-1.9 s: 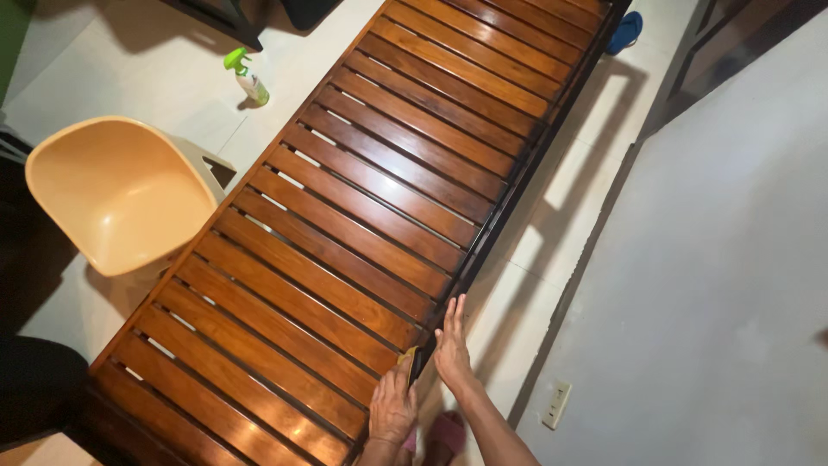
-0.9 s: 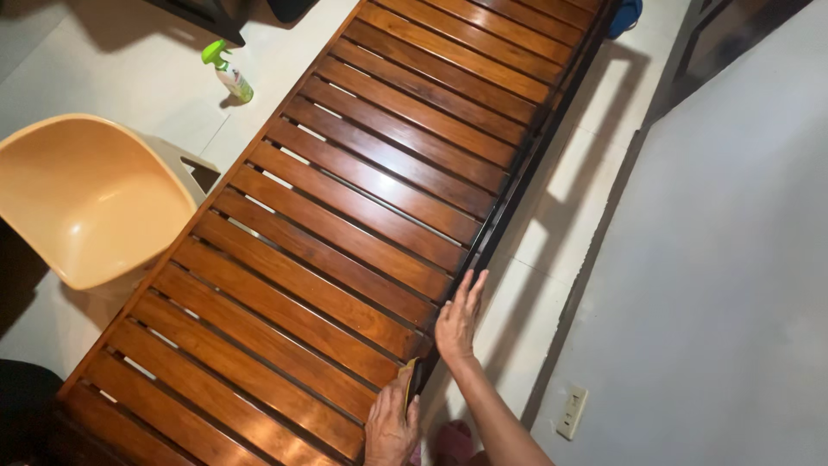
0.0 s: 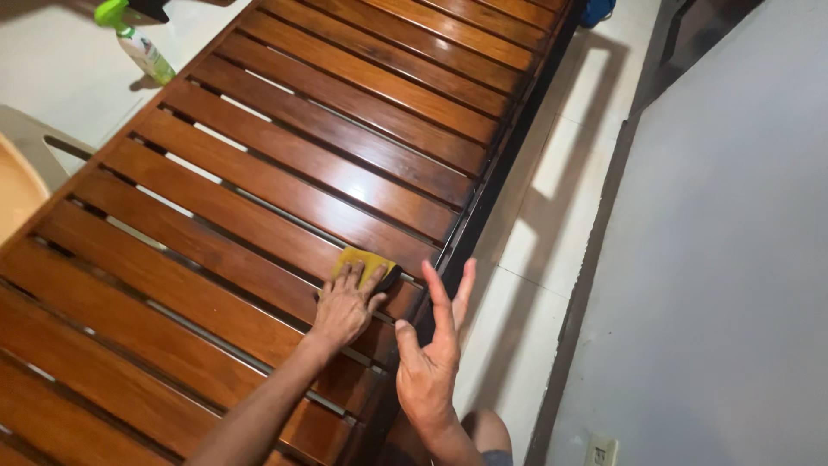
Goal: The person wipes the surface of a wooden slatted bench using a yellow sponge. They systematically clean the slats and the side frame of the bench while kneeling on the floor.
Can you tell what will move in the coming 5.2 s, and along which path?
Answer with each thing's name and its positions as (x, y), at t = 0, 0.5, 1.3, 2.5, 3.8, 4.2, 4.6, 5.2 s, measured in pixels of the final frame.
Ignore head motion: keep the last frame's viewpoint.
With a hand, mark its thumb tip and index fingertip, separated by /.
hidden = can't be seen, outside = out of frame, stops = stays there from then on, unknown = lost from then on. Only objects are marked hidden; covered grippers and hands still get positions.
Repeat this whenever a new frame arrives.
yellow and black sponge: (364, 272) (361, 262) (400, 262) (352, 264) (347, 230) (354, 278) (364, 266) (354, 307)
left hand: (381, 296)/(379, 266) (372, 283)/(376, 254) (417, 287)/(424, 257) (377, 278)/(375, 249) (373, 244)/(373, 218) (377, 301)/(382, 276) (388, 288)/(391, 261) (378, 332)/(383, 305)
right hand: (402, 323)/(424, 267) (407, 335)/(432, 277) (402, 319)/(451, 257) (457, 269)/(424, 227) (428, 248)/(414, 241) (437, 254)/(422, 242) (424, 251)/(409, 246) (413, 254)/(395, 252)

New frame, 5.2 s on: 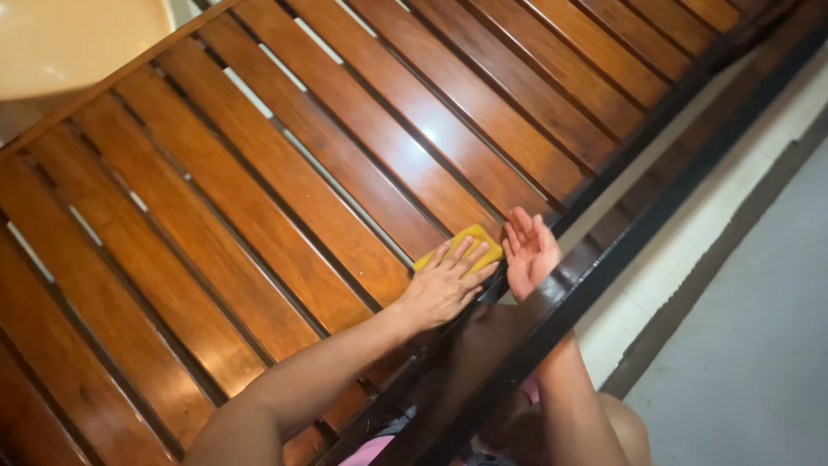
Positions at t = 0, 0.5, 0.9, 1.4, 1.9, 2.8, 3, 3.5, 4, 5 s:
yellow and black sponge: (461, 255) (460, 249) (457, 248) (438, 212) (418, 189) (423, 195) (381, 152) (404, 190) (400, 219) (429, 258)
left hand: (478, 291)/(494, 265) (485, 287)/(493, 262) (476, 282)/(491, 256) (464, 235)/(467, 201) (439, 207)/(444, 176) (445, 212)/(449, 180) (407, 165)/(406, 134) (427, 203)/(422, 168) (426, 238)/(427, 201) (444, 294)/(464, 252)
right hand: (543, 220)/(517, 210) (526, 221)/(501, 212) (527, 221)/(501, 210) (524, 222)/(499, 213) (502, 220)/(476, 211) (500, 218)/(478, 210) (498, 218)/(474, 208) (498, 216)/(474, 209) (502, 218)/(477, 210) (520, 285)/(472, 288)

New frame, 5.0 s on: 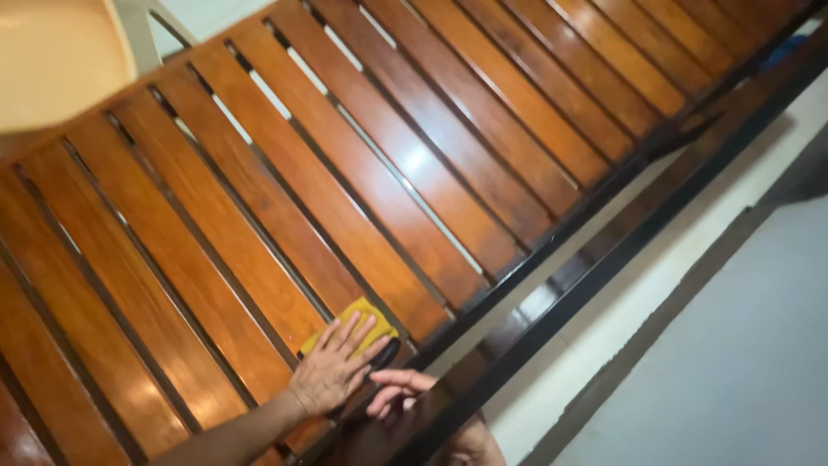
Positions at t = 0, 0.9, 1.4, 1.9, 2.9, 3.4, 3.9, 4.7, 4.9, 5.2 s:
yellow and black sponge: (353, 337) (342, 333) (317, 291) (328, 302) (338, 454) outside (369, 432) (340, 463) outside outside
left hand: (365, 372)/(386, 334) (361, 368)/(379, 330) (331, 320)/(345, 291) (318, 328)/(357, 295) outside/(355, 437) outside/(347, 460) outside/(387, 422) outside/(350, 453) outside outside
right hand: (410, 388)/(377, 379) (404, 305)/(430, 281) (485, 342)/(477, 330) (376, 332)/(393, 285) (500, 361)/(531, 346) (513, 370)/(549, 365) (504, 362)/(541, 359) (459, 410)/(495, 402) (458, 412)/(495, 401) (454, 414)/(488, 404)

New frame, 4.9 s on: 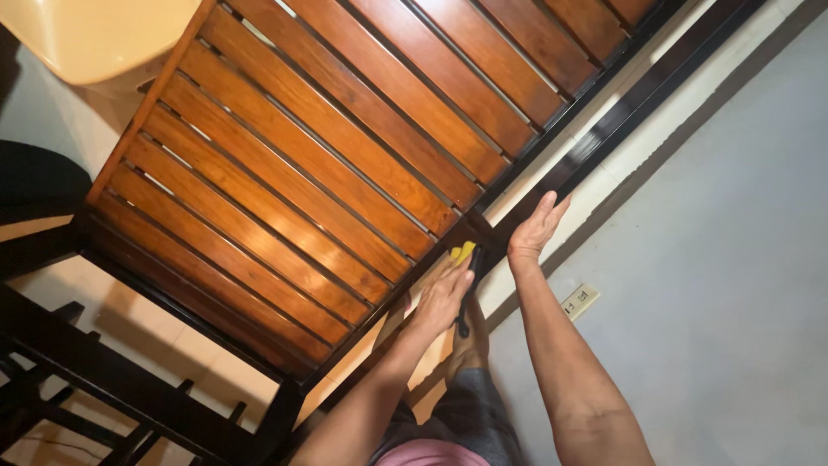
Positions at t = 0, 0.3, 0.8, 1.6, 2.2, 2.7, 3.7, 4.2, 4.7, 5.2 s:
yellow and black sponge: (464, 259) (471, 249) (472, 219) (471, 223) (469, 271) (465, 282) (493, 234) (455, 269) (420, 305) (435, 289)
left hand: (469, 275)/(467, 256) (472, 259)/(472, 245) (472, 221)/(474, 219) (478, 224)/(479, 216) (479, 286)/(471, 260) (475, 305)/(466, 275) (496, 237)/(495, 226) (458, 279)/(457, 268) (423, 312)/(423, 302) (441, 298)/(435, 281)
right hand: (553, 195)/(572, 184) (550, 196)/(567, 187) (553, 192)/(568, 185) (556, 185)/(571, 180) (553, 198)/(567, 188) (534, 226)/(547, 212) (535, 222)/(541, 202) (534, 214)/(542, 196) (529, 212)/(540, 197) (476, 256)/(465, 246)

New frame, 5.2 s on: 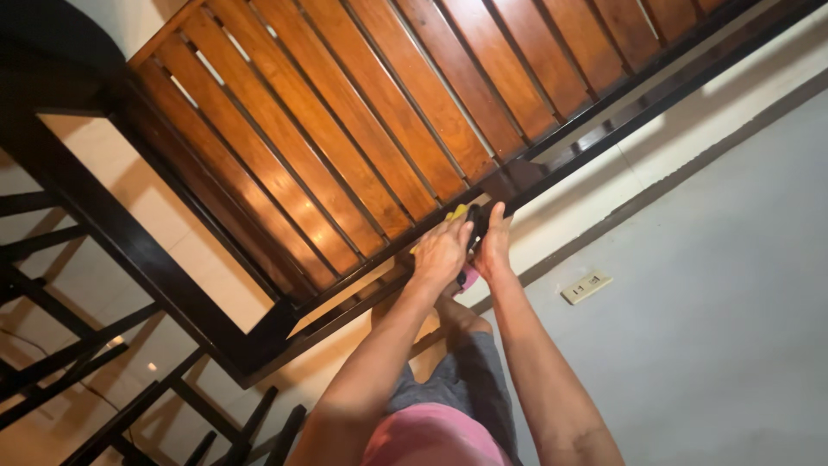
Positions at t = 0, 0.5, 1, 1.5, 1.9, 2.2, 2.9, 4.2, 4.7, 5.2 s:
yellow and black sponge: (463, 219) (428, 244) (416, 252) (358, 289) (306, 328) (347, 297) (509, 196) (549, 178) (502, 214) (492, 222)
left hand: (468, 226)/(463, 214) (431, 245)/(429, 243) (422, 256)/(420, 252) (359, 291)/(358, 291) (318, 310)/(317, 308) (365, 290)/(364, 287) (523, 222)/(547, 190) (552, 212)/(573, 190) (500, 246)/(524, 226) (493, 258)/(524, 224)
right hand: (503, 205)/(491, 199) (501, 206)/(491, 199) (499, 211)/(492, 204) (499, 210)/(486, 205) (494, 210)/(479, 206) (491, 204)/(473, 203) (541, 226)/(534, 212) (550, 229)/(537, 212) (542, 229)/(535, 215) (541, 233)/(531, 219)

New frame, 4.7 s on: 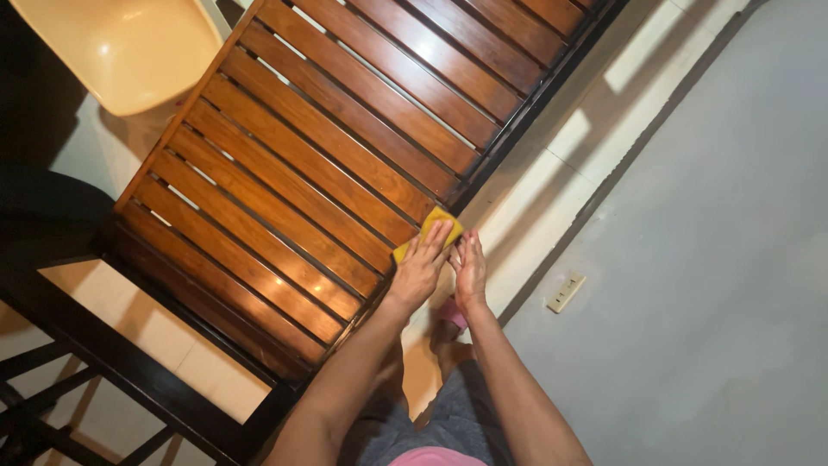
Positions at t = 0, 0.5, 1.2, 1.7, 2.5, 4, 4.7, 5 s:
yellow and black sponge: (430, 236) (420, 245) (438, 221) (439, 225) (423, 244) (401, 268) (400, 264) (384, 276)
left hand: (436, 264)/(453, 241) (431, 276)/(446, 239) (441, 249)/(460, 214) (449, 252)/(461, 218) (433, 267)/(447, 238) (411, 293)/(424, 264) (411, 289)/(424, 262) (396, 302)/(409, 275)
right hand: (475, 239)/(473, 229) (476, 243)/(470, 234) (465, 249)/(461, 236) (459, 256)/(457, 242) (454, 256)/(449, 247) (426, 262)/(435, 234) (434, 270)/(428, 234) (438, 270)/(428, 229)

